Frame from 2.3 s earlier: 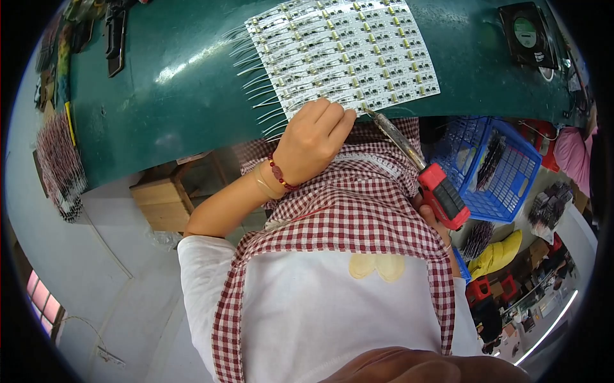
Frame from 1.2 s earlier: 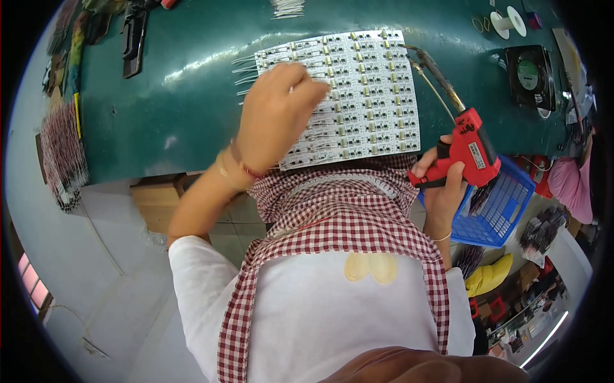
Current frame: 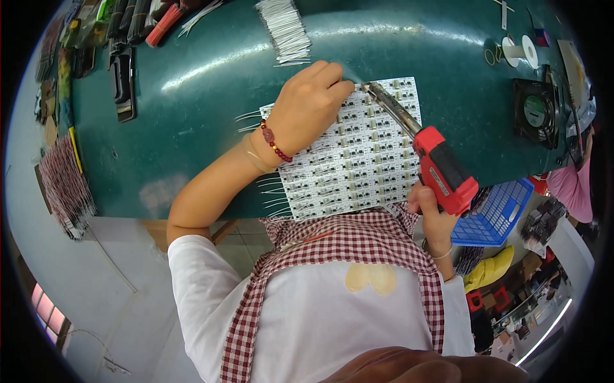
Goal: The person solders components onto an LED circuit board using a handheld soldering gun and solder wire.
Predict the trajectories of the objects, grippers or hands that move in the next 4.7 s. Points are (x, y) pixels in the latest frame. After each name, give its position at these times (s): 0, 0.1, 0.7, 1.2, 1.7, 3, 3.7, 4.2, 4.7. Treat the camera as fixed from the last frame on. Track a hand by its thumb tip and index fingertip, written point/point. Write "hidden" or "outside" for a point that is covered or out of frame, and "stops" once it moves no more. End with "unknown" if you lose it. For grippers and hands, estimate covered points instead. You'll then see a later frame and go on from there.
red soldering gun: (433, 152) (436, 154) (428, 155) (433, 156) (431, 158) (449, 150) (441, 153) (435, 149) (433, 154)
left hand: (345, 93)/(348, 89) (343, 92)/(347, 88) (344, 96)/(349, 91) (344, 95)/(347, 91) (343, 99)/(347, 94) (384, 191)/(387, 183) (376, 180)/(381, 176) (379, 185)/(381, 180) (378, 185)/(379, 179)
right hand: (412, 189)/(416, 184) (415, 190)/(417, 189) (407, 195)/(413, 184) (415, 192)/(416, 194) (413, 194)/(415, 192) (399, 200)/(416, 160) (390, 193)/(410, 162) (389, 185)/(398, 178) (389, 186)/(399, 177)

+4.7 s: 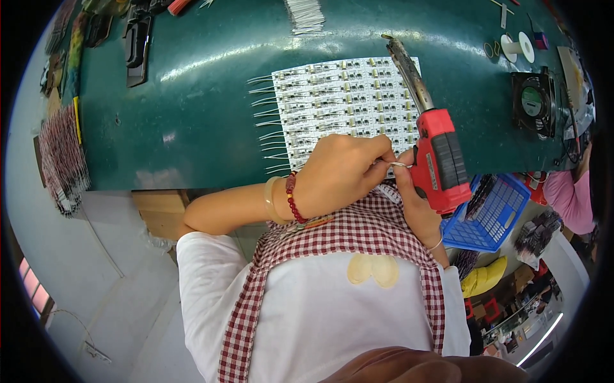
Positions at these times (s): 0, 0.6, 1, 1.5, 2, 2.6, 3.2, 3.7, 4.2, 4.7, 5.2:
red soldering gun: (436, 137) (453, 126) (466, 127) (431, 134) (434, 141) (438, 143) (430, 147) (438, 149) (432, 149) (439, 148) (486, 162)
small bunch of short white wires: (395, 164) (401, 166) (351, 65) (359, 66) (363, 72) (367, 75) hidden hidden hidden hidden hidden
left hand: (382, 164)/(383, 158) (387, 164)/(392, 157) (338, 76)/(344, 68) (345, 79)/(358, 72) (347, 83)/(361, 75) (348, 85)/(360, 77) (350, 86)/(362, 78) (349, 86)/(361, 78) (349, 87)/(364, 80) (348, 85)/(362, 77) (353, 83)/(367, 75)
right hand: (392, 168)/(402, 158) (413, 166)/(427, 135) (452, 168)/(448, 134) (410, 170)/(419, 158) (410, 176)/(419, 162) (415, 179)/(421, 173) (407, 182)/(417, 168) (413, 185)/(418, 175) (410, 184)/(417, 173) (413, 183)/(418, 173) (468, 191)/(463, 164)

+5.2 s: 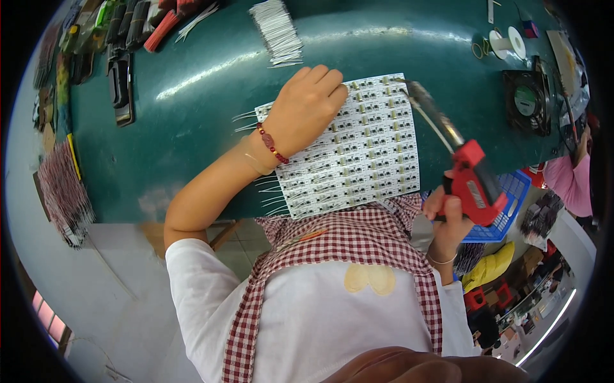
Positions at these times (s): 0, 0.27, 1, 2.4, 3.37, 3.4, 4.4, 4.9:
red soldering gun: (471, 165) (548, 210) (542, 192) (418, 155) (427, 158) stops
left hand: (329, 101)/(343, 91) (319, 101)/(330, 93) (310, 97)/(319, 89) (326, 109)/(337, 98) (326, 106)/(336, 98) (326, 105)/(336, 98) (326, 109)/(339, 102) (325, 108)/(339, 103)
right hand: (453, 196)/(448, 169) (530, 227)/(527, 196) (534, 195)/(532, 187) (398, 190)/(404, 175) (412, 187)/(408, 197) (412, 188)/(408, 198) (400, 196)/(403, 187) (410, 189)/(403, 191)

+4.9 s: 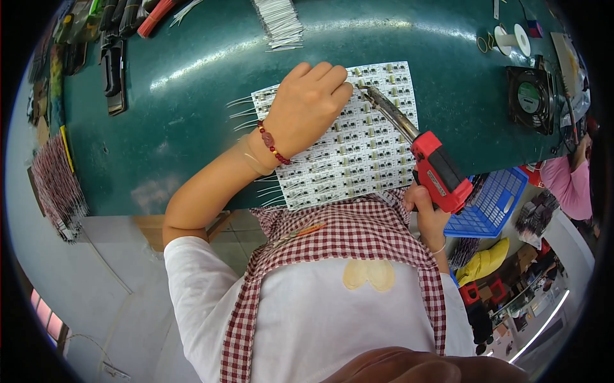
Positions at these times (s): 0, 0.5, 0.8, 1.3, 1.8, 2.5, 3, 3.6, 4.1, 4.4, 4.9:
red soldering gun: (432, 156) (429, 156) (442, 157) (432, 163) (429, 166) (428, 170) (432, 172) (425, 170) (436, 173) (434, 177) (425, 174)
left hand: (331, 96)/(346, 90) (331, 95)/(346, 90) (332, 95)/(345, 90) (334, 105)/(348, 96) (335, 105)/(347, 97) (334, 109)/(349, 100) (334, 110)/(349, 100) (336, 111)/(348, 100) (336, 111)/(347, 101) (336, 122)/(350, 111) (334, 118)/(350, 110)
right hand: (415, 184)/(408, 186) (412, 184)/(409, 192) (423, 187)/(425, 162) (415, 194)/(416, 170) (404, 198)/(406, 189) (409, 199)/(408, 201) (415, 198)/(410, 205) (407, 197)/(408, 202) (410, 204)/(414, 182) (412, 206)/(418, 179) (401, 206)/(401, 196)

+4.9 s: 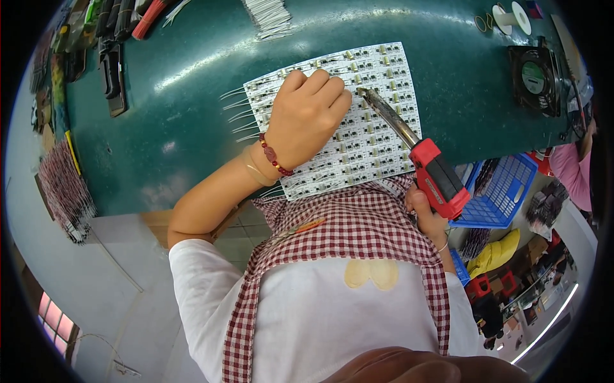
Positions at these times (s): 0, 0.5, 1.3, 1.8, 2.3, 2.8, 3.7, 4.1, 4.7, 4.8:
red soldering gun: (430, 162) (435, 164) (426, 169) (443, 166) (460, 133) (458, 132) (484, 147) (464, 157) (447, 140) (438, 135)
small bunch of short white wires: hidden hidden hidden hidden hidden hidden (292, 31) (347, 92) (388, 169) (393, 182)
left hand: (330, 105)/(345, 96) (330, 105)/(345, 98) (339, 106)/(345, 99) (319, 108)/(325, 101) (295, 76)/(297, 62) (280, 34)/(277, 20) (284, 38)/(287, 28) (330, 92)/(338, 87) (370, 170)/(381, 163) (380, 186)/(393, 178)
right hand: (406, 195)/(405, 185) (414, 193)/(413, 187) (402, 198)/(405, 188) (417, 197)/(423, 169) (454, 165)/(434, 141) (452, 163)/(433, 139) (473, 181)/(453, 149) (452, 196)/(441, 156) (413, 187)/(415, 146) (401, 180)/(405, 141)

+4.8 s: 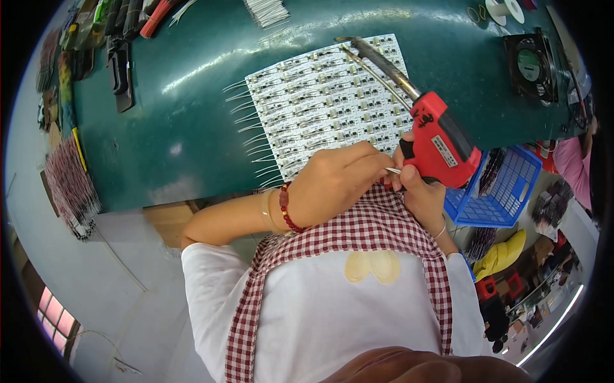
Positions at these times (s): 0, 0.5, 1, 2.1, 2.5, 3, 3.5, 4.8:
red soldering gun: (435, 122) (445, 144) (431, 160) (439, 162) (434, 162) (431, 168) (441, 164) (437, 127)
small bunch of short white wires: (391, 169) (341, 91) (346, 89) hidden hidden hidden hidden hidden
left hand: (378, 174)/(390, 166) (329, 109)/(345, 95) (333, 108)/(343, 94) (332, 108)/(344, 94) (331, 109)/(343, 96) (333, 112)/(345, 100) (339, 109)/(351, 95) (312, 117)/(322, 103)
right hand: (399, 167)/(403, 131) (428, 184)/(427, 147) (410, 189)/(409, 182) (416, 195)/(412, 185) (413, 195)/(409, 185) (406, 195)/(412, 188) (418, 190)/(417, 193) (428, 149)/(417, 131)

